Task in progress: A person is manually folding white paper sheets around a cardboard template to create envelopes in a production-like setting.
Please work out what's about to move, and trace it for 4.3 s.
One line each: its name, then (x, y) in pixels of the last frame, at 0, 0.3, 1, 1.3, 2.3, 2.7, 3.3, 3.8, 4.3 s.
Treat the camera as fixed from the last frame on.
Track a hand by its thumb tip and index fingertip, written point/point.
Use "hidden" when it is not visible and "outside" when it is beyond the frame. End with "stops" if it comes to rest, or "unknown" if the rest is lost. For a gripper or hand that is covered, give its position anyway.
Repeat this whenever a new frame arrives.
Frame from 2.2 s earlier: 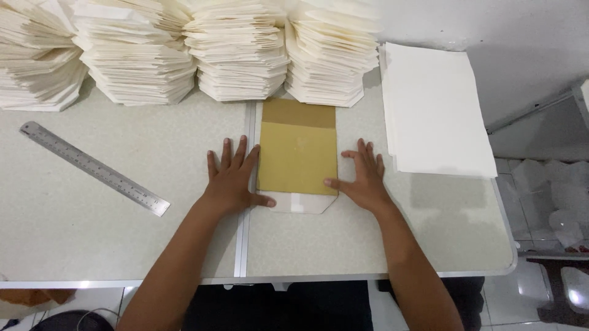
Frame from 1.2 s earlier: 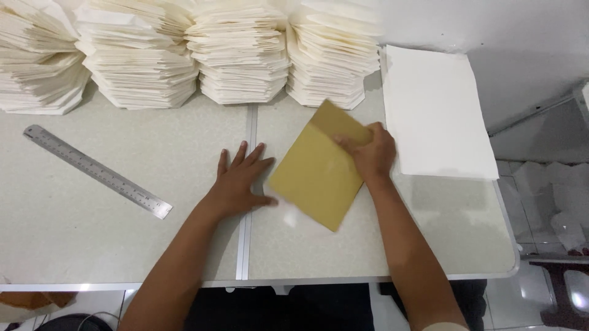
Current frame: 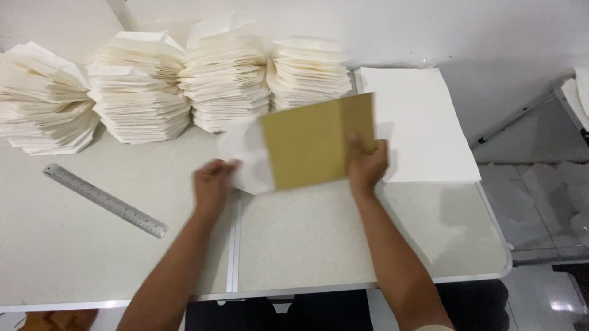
brown cardboard template: (313, 143) (330, 138) (304, 191) (295, 195) stops
white folded paper envelope: (250, 154) (202, 144) (300, 217) (294, 214) (301, 213) (297, 209) (295, 206) (285, 206) (286, 207)
left hand: (236, 163)/(233, 170) (152, 146)/(153, 156) (279, 176)/(275, 174) (275, 174)/(273, 173) (272, 167)/(268, 164) (280, 166)/(277, 169) (262, 173)/(259, 181) (257, 165)/(253, 155) (272, 170)/(271, 155)
right hand: (352, 134)/(367, 147) (366, 132)/(381, 145) (324, 161)/(332, 156) (285, 194)/(281, 176) (304, 178)/(315, 171) (306, 168)/(312, 149) (315, 167)/(319, 153) (293, 174)/(296, 162) (293, 182)/(305, 160)

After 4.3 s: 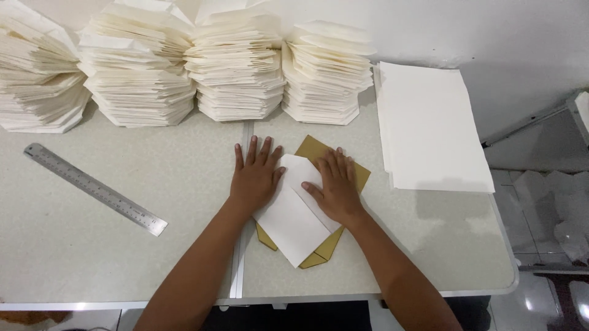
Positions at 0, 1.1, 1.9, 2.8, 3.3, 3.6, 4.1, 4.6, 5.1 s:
white folded paper envelope: (295, 208) (297, 209) (319, 177) (331, 4) (322, 33) (318, 43) hidden hidden hidden
left hand: (283, 166)/(281, 150) (281, 174)/(283, 167) (263, 151)/(267, 150) (264, 145)/(271, 155) stops
right hand: (304, 181)/(317, 158) (298, 183)/(311, 149) (323, 137)/(320, 131) outside (348, 42)/(344, 37) (345, 61)/(341, 57) (397, 48)/(383, 46) (384, 45)/(361, 50) (391, 43)/(363, 48)

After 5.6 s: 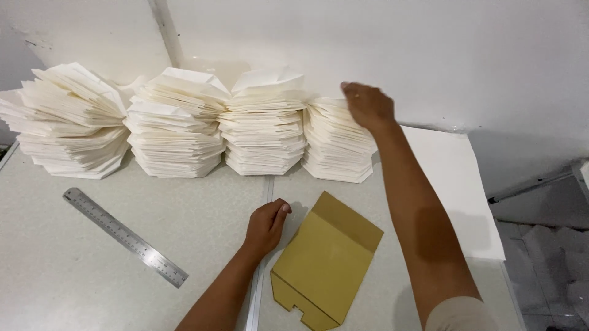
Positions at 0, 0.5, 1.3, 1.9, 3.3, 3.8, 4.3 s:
left hand: (284, 204)/(290, 214) (285, 203)/(290, 214) (285, 204)/(290, 214) (285, 204)/(290, 214) (294, 177)/(252, 149) (299, 164)/(256, 138) (297, 187)/(261, 155)
right hand: (346, 85)/(342, 90) (323, 142)/(325, 131) (338, 134)/(335, 130) (388, 149)/(386, 135) (307, 105)/(293, 71) (272, 92)/(271, 85) (251, 147)/(254, 132)

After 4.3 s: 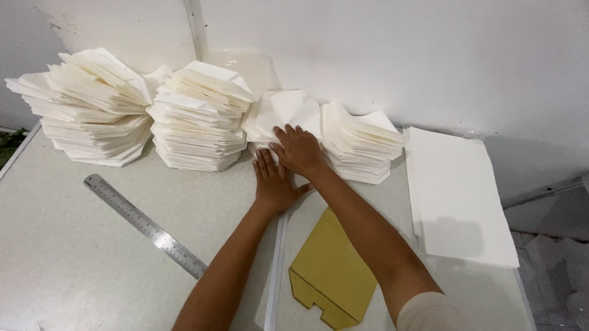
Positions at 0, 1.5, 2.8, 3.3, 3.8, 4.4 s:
short stack of white envelopes: (361, 145) (361, 145) (386, 149) (392, 148) (396, 150) (389, 149)
tall stack of white envelopes: (283, 129) (292, 130) (303, 131) (314, 132) stops
left hand: (317, 186)/(281, 152) (266, 114)/(253, 107) (274, 109)/(257, 96) (280, 102)/(285, 96) (263, 119)/(264, 102) (184, 125)/(160, 121)
right hand: (273, 143)/(275, 128) (291, 140)/(309, 114) (311, 139)/(327, 123) (320, 138)/(334, 127) (320, 140)/(344, 122) (248, 84)/(261, 58)

